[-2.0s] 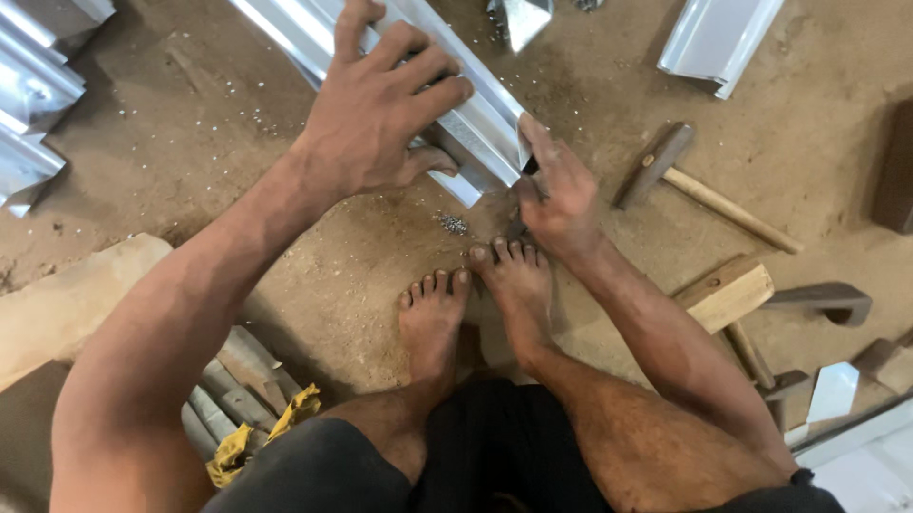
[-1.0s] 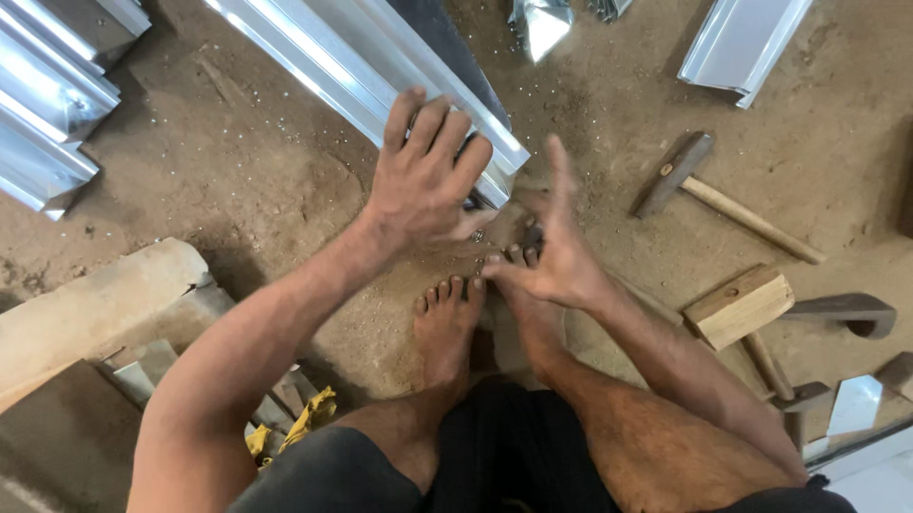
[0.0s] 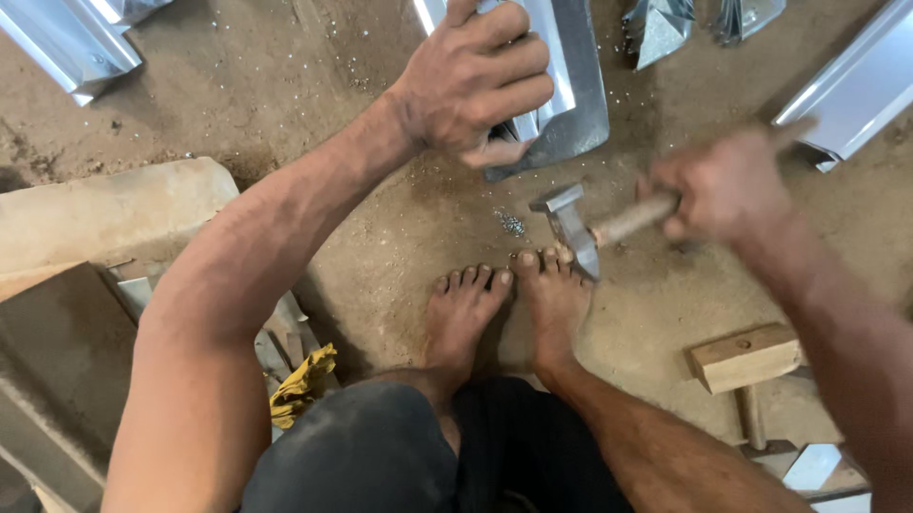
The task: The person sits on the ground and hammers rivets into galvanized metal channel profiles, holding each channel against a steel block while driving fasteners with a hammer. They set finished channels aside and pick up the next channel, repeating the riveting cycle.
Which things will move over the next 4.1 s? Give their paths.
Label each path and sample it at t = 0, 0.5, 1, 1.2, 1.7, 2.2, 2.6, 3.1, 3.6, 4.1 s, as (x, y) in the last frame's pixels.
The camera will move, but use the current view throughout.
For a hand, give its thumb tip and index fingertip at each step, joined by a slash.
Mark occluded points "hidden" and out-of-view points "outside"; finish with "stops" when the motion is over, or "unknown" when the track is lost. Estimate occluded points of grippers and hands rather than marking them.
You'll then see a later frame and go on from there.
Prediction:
galvanized metal channel: (506, 57) (487, 96) (507, 124) (508, 126) (478, 122) (488, 114) (495, 106) (500, 99) (503, 100) (509, 82)
short-headed steel hammer: (621, 224) (639, 283) stops
long-headed hammer with pale handle: (764, 259) (764, 259) (764, 259) (764, 259) (764, 259) (764, 259) (753, 245) (613, 221) (685, 315) (620, 210)
left hand: (519, 142)/(511, 96) (519, 199)/(520, 152) (539, 189)/(525, 115) (541, 191)/(524, 119) (516, 196)/(502, 123) (521, 188)/(506, 110) (530, 182)/(515, 106) (533, 179)/(521, 105) (537, 177)/(521, 104) (544, 167)/(529, 94)
right hand: (648, 191)/(661, 190) (522, 186)/(522, 180) (554, 225)/(558, 216) (539, 245)/(542, 232) (566, 206)/(572, 192) (647, 190)/(686, 161) (759, 281)/(794, 272) (641, 274)/(663, 260) (652, 279)/(660, 259) (644, 265)/(660, 259)

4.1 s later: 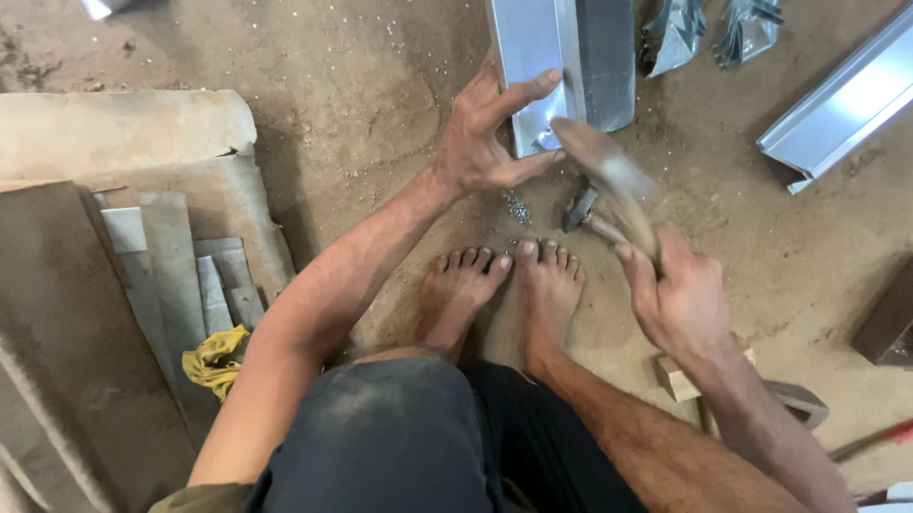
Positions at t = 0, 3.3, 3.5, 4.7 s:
galvanized metal channel: (536, 68) (628, 60) (628, 104) (589, 100)
long-headed hammer with pale handle: (625, 202) (721, 195) (721, 195) (682, 281)
left hand: (555, 157)/(557, 79) (675, 29)/(665, 27) (695, 50)/(664, 51) (574, 167)/(620, 57)
right hand: (639, 259)/(652, 256) (622, 75)/(621, 64) (607, 130)/(606, 114) (678, 338)/(703, 333)

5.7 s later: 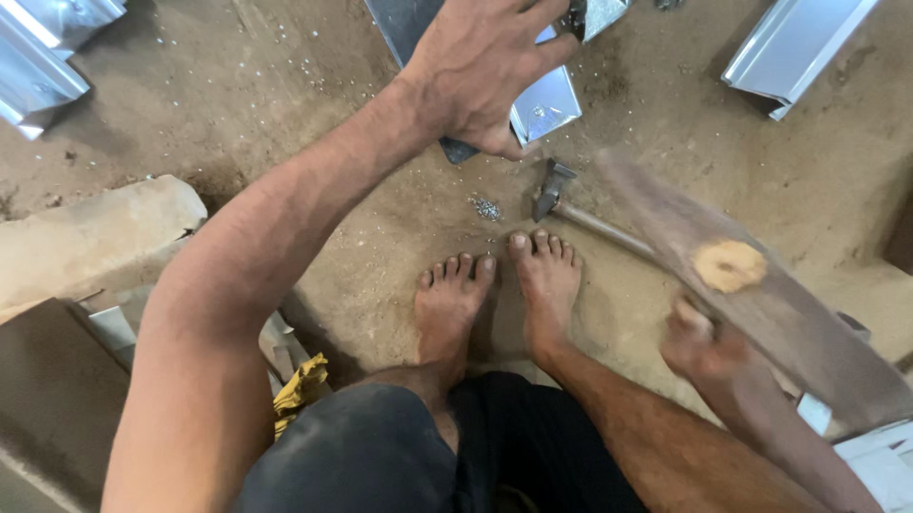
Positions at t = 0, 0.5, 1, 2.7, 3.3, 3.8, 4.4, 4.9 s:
galvanized metal channel: (534, 83) (538, 71) (538, 66) (455, 38) (452, 31) (450, 25) stops
short-headed steel hammer: (602, 228) (602, 228) (602, 228) (624, 179) (481, 223) (588, 277) stops
long-headed hammer with pale handle: (728, 278) (689, 201) (810, 361) (777, 210) stops
folded metal corner piece: hidden hidden hidden hidden hidden outside (700, 11) outside
left hand: (524, 147)/(560, 38) (528, 141)/(554, 46) (520, 135)/(551, 43) outside unknown
right hand: (652, 255)/(674, 237) (670, 270)/(668, 253) (674, 274)/(675, 257) (602, 218)/(647, 163) (503, 227)/(504, 170) (596, 170)/(618, 163) (673, 44)/(690, 57) (668, 40)/(697, 27)

